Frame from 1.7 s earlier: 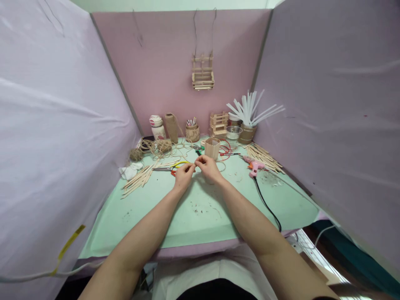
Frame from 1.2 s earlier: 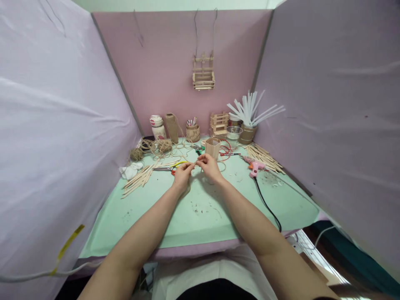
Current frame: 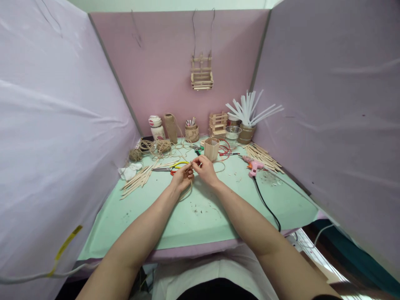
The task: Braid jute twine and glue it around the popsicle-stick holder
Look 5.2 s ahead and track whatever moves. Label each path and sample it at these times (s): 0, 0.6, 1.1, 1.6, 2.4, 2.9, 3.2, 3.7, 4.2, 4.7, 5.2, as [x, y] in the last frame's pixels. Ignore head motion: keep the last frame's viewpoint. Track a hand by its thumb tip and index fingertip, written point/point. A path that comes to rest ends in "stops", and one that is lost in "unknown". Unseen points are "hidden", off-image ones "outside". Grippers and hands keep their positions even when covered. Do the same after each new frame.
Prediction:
jute twine braid: [191, 164] [198, 167] [200, 163] [196, 162] [195, 166] [196, 165] [198, 165] [202, 168] [195, 166] stops
left hand: [192, 163]/[191, 165] [199, 169]/[198, 172] [200, 166]/[201, 170] [194, 162]/[196, 163] [197, 166]/[196, 171] [196, 164]/[197, 166] [198, 166]/[198, 169] [201, 168]/[201, 172] [194, 164]/[196, 167] stops
right hand: [194, 162]/[194, 164] [199, 159]/[200, 163] [205, 152]/[205, 156] [199, 156]/[198, 160] [196, 163]/[195, 165] [198, 162]/[195, 161] [200, 160]/[199, 158] [209, 160]/[207, 158] [198, 164]/[192, 158] [195, 161]/[195, 163] [196, 159]/[196, 161]

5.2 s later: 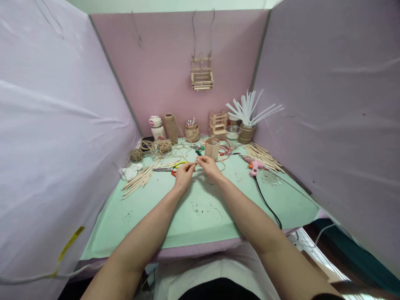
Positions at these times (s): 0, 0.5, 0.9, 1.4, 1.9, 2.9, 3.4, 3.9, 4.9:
right hand: [197, 159]/[197, 161] [196, 161]/[197, 163] [196, 162]/[195, 164] [197, 161]/[195, 165] [196, 161]/[195, 165] [202, 159]/[200, 162] [203, 154]/[201, 157] [197, 163]/[197, 165] [203, 165]/[202, 167]

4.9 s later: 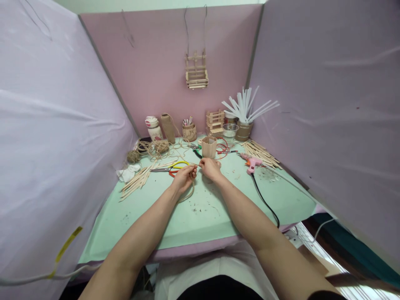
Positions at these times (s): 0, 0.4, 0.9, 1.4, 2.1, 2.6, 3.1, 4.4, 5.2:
jute twine braid: [198, 166] [198, 166] [189, 165] [190, 165] stops
right hand: [200, 164]/[199, 166] [201, 164]/[200, 165] [192, 165]/[190, 163] [190, 164]/[189, 166] [195, 161]/[194, 162] stops

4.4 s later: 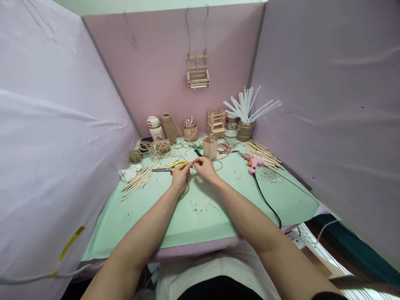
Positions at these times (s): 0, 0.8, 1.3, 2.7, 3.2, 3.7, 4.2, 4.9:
left hand: [193, 163]/[192, 163] [195, 164]/[195, 168] [200, 167]/[199, 170] [194, 164]/[192, 165] [194, 163]/[193, 164] [191, 162]/[190, 163] unknown
right hand: [195, 163]/[193, 164] [195, 161]/[194, 164] [201, 156]/[201, 159] [195, 162]/[194, 163] [195, 162]/[194, 161] [192, 164]/[192, 162] [194, 158]/[195, 162] [197, 159]/[197, 161]

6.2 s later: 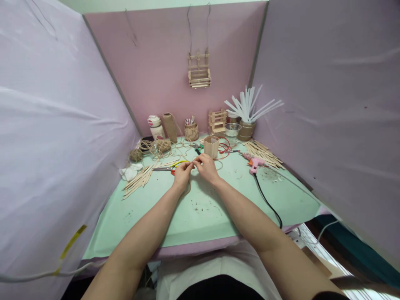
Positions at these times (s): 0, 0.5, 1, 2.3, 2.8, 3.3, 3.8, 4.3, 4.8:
jute twine braid: [193, 163] [194, 163] [194, 163] [193, 163] [192, 164] [193, 164] [201, 166] [199, 164] [197, 163]
left hand: [194, 163]/[194, 164] [194, 164]/[195, 164] [195, 164]/[195, 166] [194, 162]/[193, 163] [193, 162]/[192, 164] [196, 164]/[194, 166] [200, 169]/[198, 172] [200, 167]/[199, 170] [196, 163]/[198, 164]
right hand: [193, 161]/[194, 164] [196, 159]/[195, 162] [195, 160]/[195, 163] [195, 162]/[194, 163] [194, 162]/[193, 164] [194, 161]/[195, 164] [201, 159]/[202, 162] [201, 154]/[201, 157] [200, 153]/[198, 157]

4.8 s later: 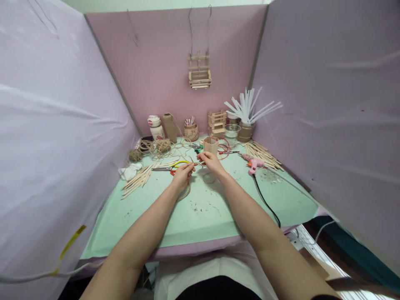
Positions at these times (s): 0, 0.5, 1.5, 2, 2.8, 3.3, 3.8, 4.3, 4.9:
right hand: [199, 154]/[197, 158] [198, 160]/[199, 163] [196, 163]/[193, 156] [196, 160]/[195, 163] stops

